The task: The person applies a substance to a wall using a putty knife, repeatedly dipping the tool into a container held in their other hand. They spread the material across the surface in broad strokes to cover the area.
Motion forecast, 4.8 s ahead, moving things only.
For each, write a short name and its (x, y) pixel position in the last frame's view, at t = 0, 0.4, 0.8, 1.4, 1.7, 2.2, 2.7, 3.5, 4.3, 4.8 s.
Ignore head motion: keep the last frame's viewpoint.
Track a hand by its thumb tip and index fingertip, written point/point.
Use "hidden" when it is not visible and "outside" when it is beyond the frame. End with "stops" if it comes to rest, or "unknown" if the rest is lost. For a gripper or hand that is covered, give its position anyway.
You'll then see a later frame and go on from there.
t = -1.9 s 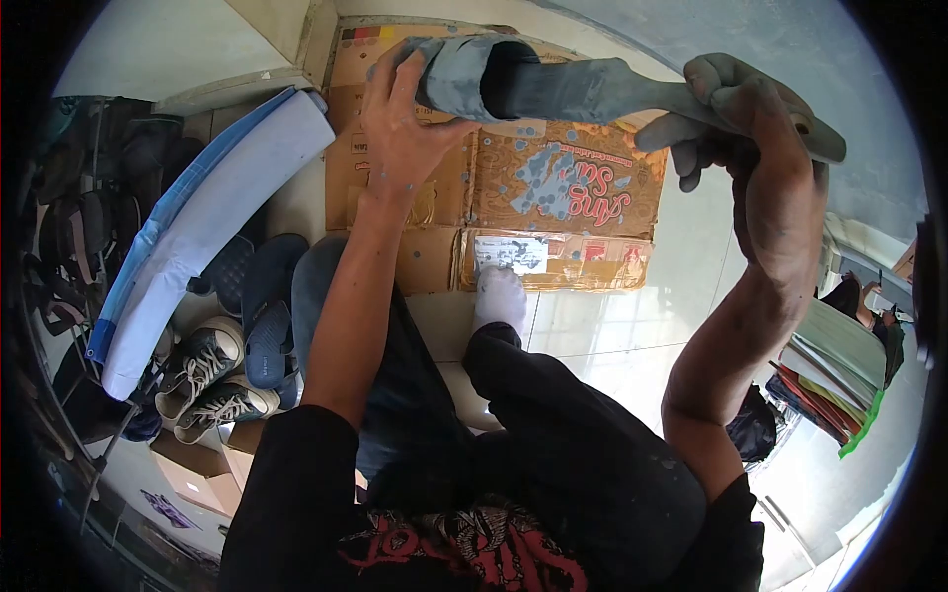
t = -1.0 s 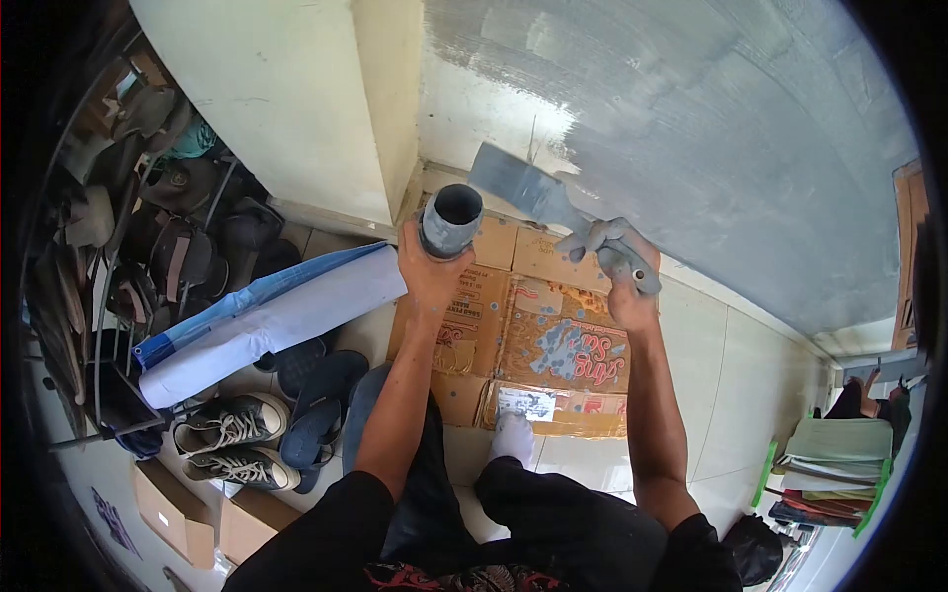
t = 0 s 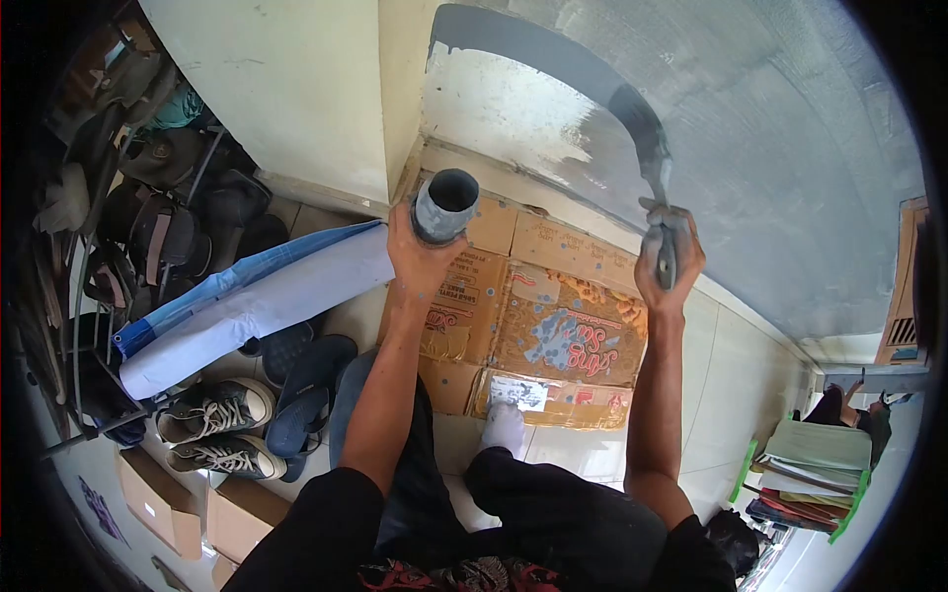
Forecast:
gray paint-covered cup: (444, 206) (454, 210) (458, 210) (468, 217) (476, 221) (468, 216) (462, 219) (460, 214) stops
gray paint-covered brush: (655, 166) (509, 97) (615, 135) (673, 154) (605, 167) (562, 142) (478, 122) (507, 133) (483, 153) (473, 155)
left hand: (459, 235)/(419, 197) (465, 238)/(433, 203) (470, 237)/(434, 201) (482, 248)/(448, 210) (488, 252)/(454, 211) (479, 245)/(443, 209) (478, 246)/(445, 209) (472, 245)/(438, 208) (470, 243)/(434, 204) (468, 243)/(430, 204)
right hand: (651, 232)/(651, 220) (511, 168)/(512, 140) (600, 193)/(605, 176) (665, 202)/(666, 189) (603, 229)/(608, 216) (557, 194)/(559, 179) (487, 174)/(486, 153) (504, 180)/(506, 158) (488, 197)/(492, 179) (483, 201)/(483, 184)

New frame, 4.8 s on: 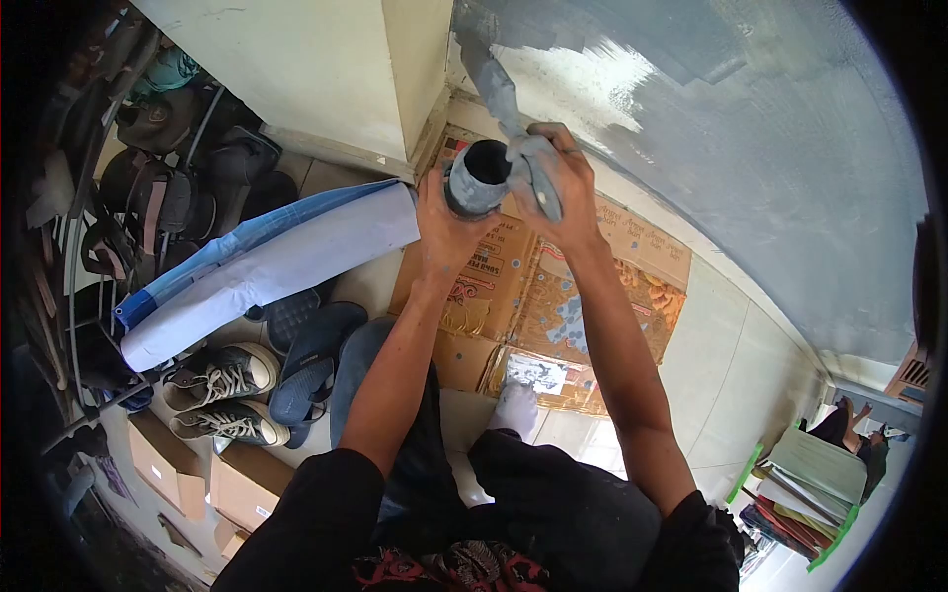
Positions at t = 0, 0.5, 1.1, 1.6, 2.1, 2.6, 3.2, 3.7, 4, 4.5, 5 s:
gray paint-covered cup: (478, 178) (480, 181) (476, 188) (504, 192) (488, 184) (484, 179) (490, 181) (510, 193) (503, 191) (522, 203) (528, 203)
gray paint-covered brush: (505, 112) (513, 125) (498, 107) (631, 182) (522, 98) (504, 93) (538, 88) (622, 183) (659, 146) (638, 146) (614, 182)
left hand: (495, 211)/(453, 165) (502, 213)/(460, 172) (503, 213)/(464, 171) (522, 226)/(479, 179) (507, 215)/(467, 169) (499, 210)/(457, 163) (500, 213)/(463, 169) (520, 223)/(486, 177) (518, 224)/(480, 176) (532, 232)/(504, 188) (539, 237)/(508, 186)
right hand: (515, 168)/(516, 148) (513, 188)/(511, 163) (500, 170)/(497, 144) (618, 228)/(623, 213) (528, 155)/(522, 134) (508, 159)/(506, 135) (533, 150)/(535, 124) (618, 241)/(618, 230) (650, 199)/(647, 185) (628, 207)/(624, 195) (615, 239)/(616, 223)

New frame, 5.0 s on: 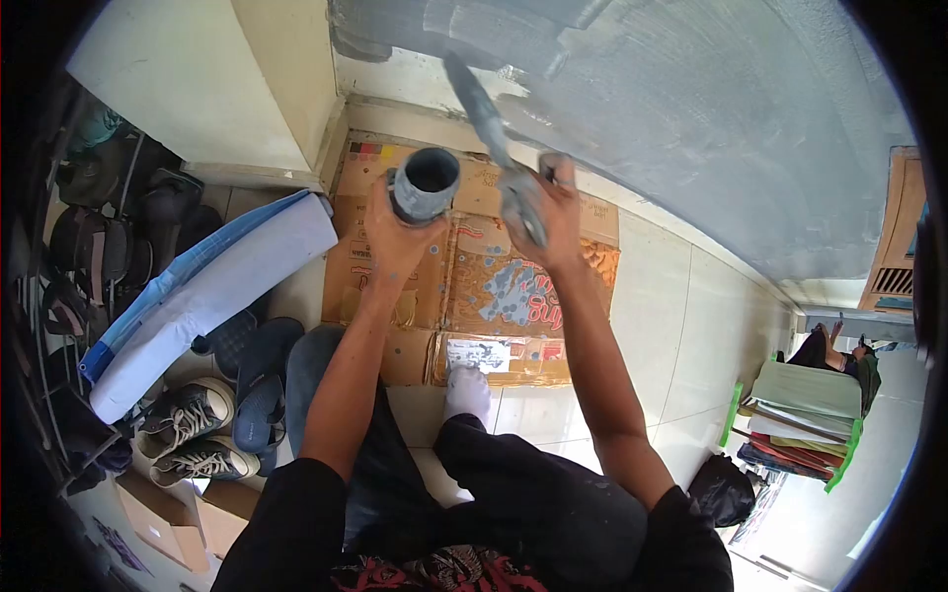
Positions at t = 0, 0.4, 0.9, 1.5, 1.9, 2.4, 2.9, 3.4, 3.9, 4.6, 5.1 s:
gray paint-covered cup: (425, 185) (416, 179) (400, 176) (386, 192) (381, 186) (372, 186) (359, 183) (352, 182) (346, 185) (353, 185) (361, 184)
gray paint-covered brush: (495, 142) (568, 175) (558, 156) (380, 124) (414, 117) (407, 107) (403, 113) (486, 128) (379, 94) (398, 82) (574, 144)
left hand: (442, 215)/(402, 172) (435, 210)/(393, 167) (426, 205)/(382, 166) (411, 216)/(366, 189) (408, 214)/(360, 184) (404, 207)/(358, 176) (394, 198)/(345, 172) (388, 196)/(336, 175) (384, 196)/(333, 175) (393, 199)/(342, 176) (398, 203)/(346, 182)
right hand: (509, 198)/(502, 181) (566, 225)/(564, 212) (553, 204)/(554, 189) (404, 170)/(393, 151) (435, 165)/(427, 143) (423, 158)/(417, 132) (412, 164)/(412, 139) (479, 181)/(480, 167) (390, 141)/(383, 122) (421, 145)/(405, 119) (566, 194)/(567, 184)

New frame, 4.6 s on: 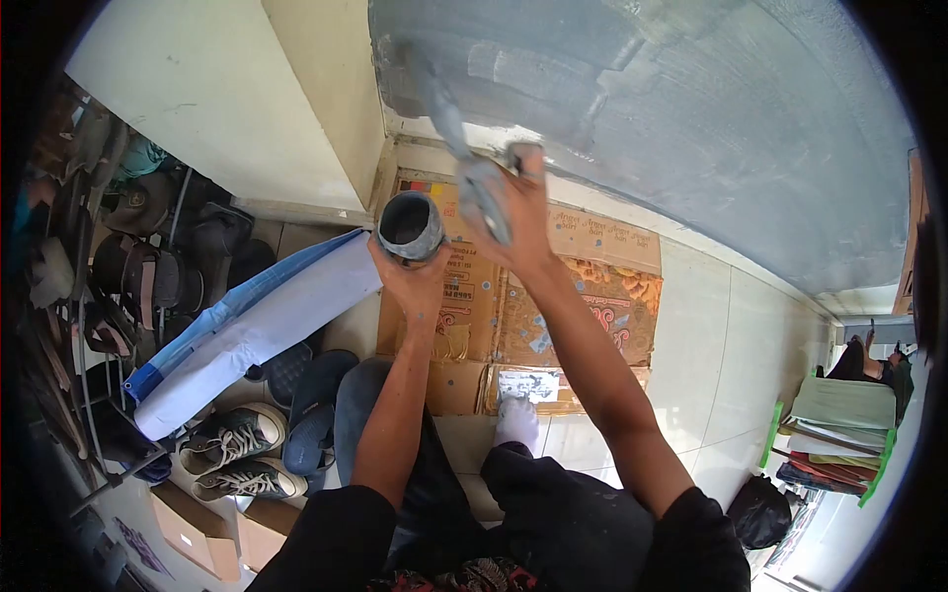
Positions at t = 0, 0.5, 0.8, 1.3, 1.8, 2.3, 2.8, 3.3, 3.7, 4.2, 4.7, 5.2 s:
gray paint-covered cup: (409, 228) (417, 227) (420, 227) (420, 226) (417, 226) (438, 228) (417, 222) (439, 226) (420, 224) (445, 232) (461, 234) (441, 229)
gray paint-covered brush: (452, 133) (618, 187) (470, 134) (636, 183) (422, 101) (644, 184) (551, 62) (575, 91) (641, 73) outside (771, 161) (574, 67)
left hand: (448, 242)/(398, 219) (453, 245)/(402, 225) (454, 242)/(403, 221) (459, 243)/(405, 222) (452, 240)/(403, 221) (468, 244)/(420, 222) (455, 239)/(401, 216) (469, 245)/(422, 223) (455, 239)/(404, 217) (478, 251)/(428, 223) (490, 256)/(445, 227) (472, 246)/(425, 224)
right hand: (476, 194)/(461, 171) (612, 236)/(613, 226) (485, 209)/(478, 187) (632, 235)/(631, 225) (445, 154)/(432, 130) (646, 233)/(645, 215) (545, 126)/(539, 104) (579, 175)/(578, 150) (644, 135)/(648, 105) (477, 80)/(465, 50) (758, 215)/(760, 193) (559, 60)/(561, 25)

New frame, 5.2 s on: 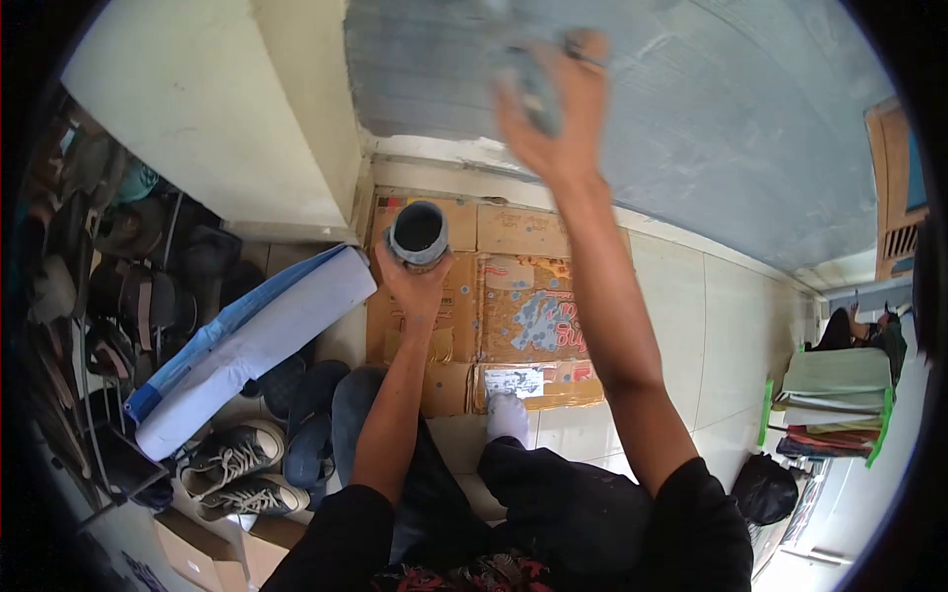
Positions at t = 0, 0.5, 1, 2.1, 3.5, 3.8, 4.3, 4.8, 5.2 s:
gray paint-covered cup: (419, 237) (392, 237) (368, 234) (362, 234) (361, 235) (358, 234) (354, 233) stops
gray paint-covered brush: (521, 81) (475, 196) (422, 175) (433, 214) (424, 188) (418, 180) (413, 187) stops
left hand: (448, 250)/(404, 233) (427, 250)/(379, 233) (401, 242)/(350, 232) (398, 242)/(344, 232) (396, 240)/(342, 232) (393, 241)/(339, 233) (391, 239)/(336, 231) stops
right hand: (508, 76)/(507, 47) (496, 248)/(494, 233) (434, 218)/(427, 202) (440, 253)/(440, 239) (448, 209)/(435, 197) (432, 213)/(424, 200) (422, 224)/(419, 209) stops

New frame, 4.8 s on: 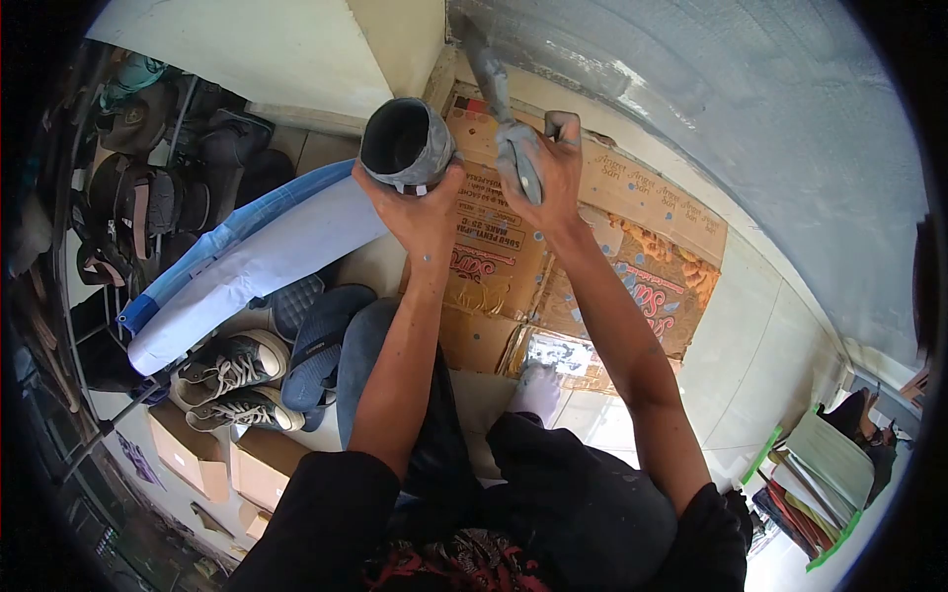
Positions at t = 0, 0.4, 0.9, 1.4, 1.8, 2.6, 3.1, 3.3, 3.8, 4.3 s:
gray paint-covered cup: (406, 144) (405, 144) (421, 148) (443, 153) (480, 156) (507, 161) (460, 158) (434, 150) (464, 159) (433, 156)
gray paint-covered brush: (498, 98) (505, 101) (635, 146) (565, 141) (706, 217) (720, 224) (513, 105) (542, 97) (695, 228) (525, 103)
left hand: (457, 161)/(383, 139) (456, 160)/(381, 137) (468, 165)/(391, 145) (495, 176)/(420, 142) (519, 187)/(457, 144) (544, 197)/(489, 152) (501, 182)/(436, 144) (479, 169)/(408, 140) (510, 186)/(439, 148) (482, 172)/(407, 143)
right hand: (503, 153)/(505, 137) (512, 151)/(508, 134) (621, 199)/(629, 181) (560, 192)/(560, 177) (682, 254)/(689, 241) (696, 261)/(702, 252) (509, 149)/(510, 121) (529, 151)/(535, 123) (678, 268)/(686, 256) (521, 140)/(520, 117)

